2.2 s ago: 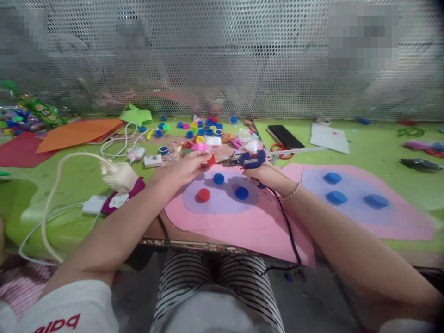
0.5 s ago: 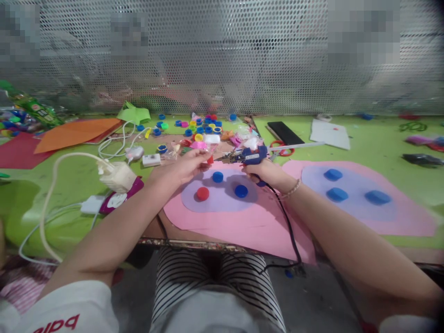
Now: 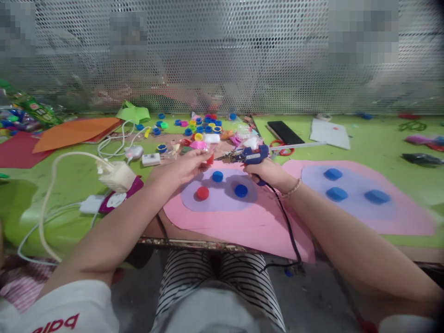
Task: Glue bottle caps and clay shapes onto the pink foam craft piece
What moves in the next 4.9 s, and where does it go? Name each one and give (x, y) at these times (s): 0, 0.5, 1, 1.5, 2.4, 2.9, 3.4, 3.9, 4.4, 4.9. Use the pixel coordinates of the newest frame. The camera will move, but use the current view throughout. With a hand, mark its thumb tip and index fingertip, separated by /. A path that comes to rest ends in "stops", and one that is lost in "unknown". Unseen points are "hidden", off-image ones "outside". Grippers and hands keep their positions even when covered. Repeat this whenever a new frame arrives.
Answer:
red bottle cap: (210, 160) (210, 161) (210, 160) (211, 160) (209, 160) (194, 166) (189, 162) (194, 166) stops
blue hot glue gun: (254, 155) (255, 154) (255, 153) (254, 152) (258, 149) (253, 152) (252, 153) (256, 149) (258, 148) (255, 150)
left hand: (213, 154)/(212, 155) (214, 154)/(212, 156) (215, 154)/(213, 157) (214, 153)/(214, 157) (211, 154)/(211, 155) (198, 173)/(198, 171) (188, 166)/(192, 164) (194, 168)/(197, 166) (194, 167)/(200, 159) (192, 169)/(198, 166)
right hand: (246, 171)/(253, 175) (246, 170)/(252, 174) (246, 169)/(253, 174) (245, 168)/(253, 173) (245, 163)/(251, 168) (243, 165)/(251, 172) (242, 166)/(250, 171) (244, 161)/(247, 165) (246, 158)/(249, 162) (242, 161)/(245, 164)

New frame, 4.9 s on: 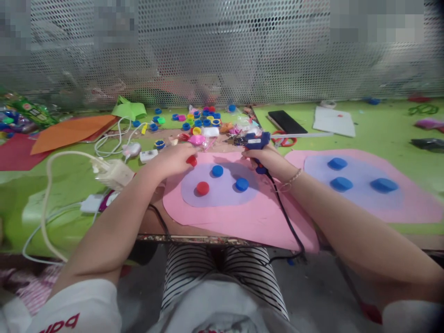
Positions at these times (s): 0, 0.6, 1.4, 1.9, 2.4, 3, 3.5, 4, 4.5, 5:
left hand: (191, 165)/(197, 161) (193, 165)/(199, 165) (198, 168)/(200, 167) (190, 164)/(199, 165) (190, 171)/(197, 173) (191, 168)/(198, 169) (190, 167)/(197, 169) (192, 166)/(202, 171) (192, 165)/(200, 167) (201, 168)/(200, 165)

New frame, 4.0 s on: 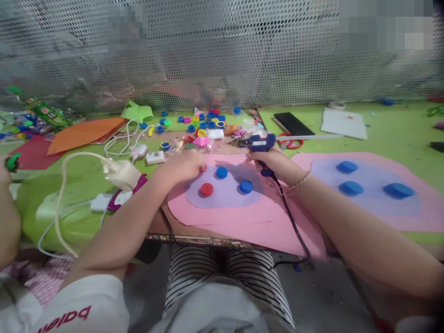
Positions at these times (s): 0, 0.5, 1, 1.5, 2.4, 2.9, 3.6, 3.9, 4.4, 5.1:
red bottle cap: (203, 168) (202, 167) (202, 166) (202, 165) (204, 153) (201, 152) (202, 155) (203, 153) (213, 151) (230, 165)
blue hot glue gun: (260, 143) (262, 143) (261, 143) (260, 144) (260, 143) (262, 142) (262, 144) (261, 145) (254, 156) hidden
left hand: (197, 167)/(206, 172) (197, 166)/(204, 169) (205, 170)/(205, 166) (204, 168)/(204, 167) (203, 149)/(209, 147) (206, 148)/(208, 148) (209, 157)/(210, 159) (210, 157)/(212, 156) (219, 161)/(220, 144) (234, 177)/(235, 161)
right hand: (247, 156)/(252, 159) (247, 155)/(251, 160) (247, 155)/(252, 159) (247, 156)/(251, 159) (248, 155)/(252, 158) (249, 154)/(252, 156) (261, 158)/(256, 152) (254, 157)/(254, 154) (252, 162)/(267, 171) (241, 170)/(236, 167)

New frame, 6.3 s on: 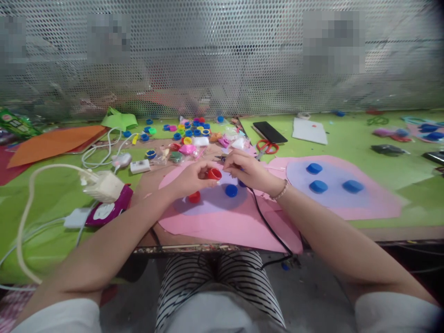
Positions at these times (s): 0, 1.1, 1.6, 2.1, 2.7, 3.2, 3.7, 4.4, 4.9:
right hand: (227, 168)/(226, 172) (240, 174)/(242, 146) (231, 173)/(221, 162) (223, 183)/(218, 184) (225, 176)/(223, 180) (224, 186)/(215, 179) (224, 182)/(220, 185) (226, 170)/(221, 173) (220, 177)/(217, 176)

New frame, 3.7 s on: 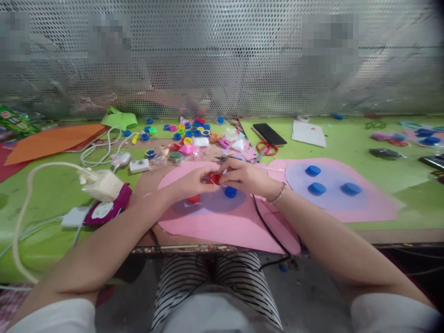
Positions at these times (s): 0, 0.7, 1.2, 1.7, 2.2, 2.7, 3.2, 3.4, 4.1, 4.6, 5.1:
red bottle cap: (216, 179) (213, 180) (214, 178) (218, 182) (218, 181) (214, 175) (209, 168) (206, 166) (205, 167) (202, 162) (192, 156)
left hand: (219, 189)/(224, 177) (213, 189)/(223, 178) (218, 188)/(223, 180) (221, 189)/(225, 183) (222, 189)/(224, 183) (218, 185)/(217, 175) (215, 176)/(214, 165) (213, 173)/(210, 164) (214, 172)/(208, 164) (210, 167)/(203, 159) (200, 159)/(194, 153)
right hand: (223, 182)/(219, 186) (225, 170)/(220, 173) (220, 178)/(216, 177) (220, 175)/(216, 179) (220, 175)/(217, 179) (225, 171)/(221, 174) (223, 169)/(220, 168) (223, 169)/(221, 168) (221, 171)/(220, 169) (225, 167)/(223, 166) (228, 167)/(226, 166)

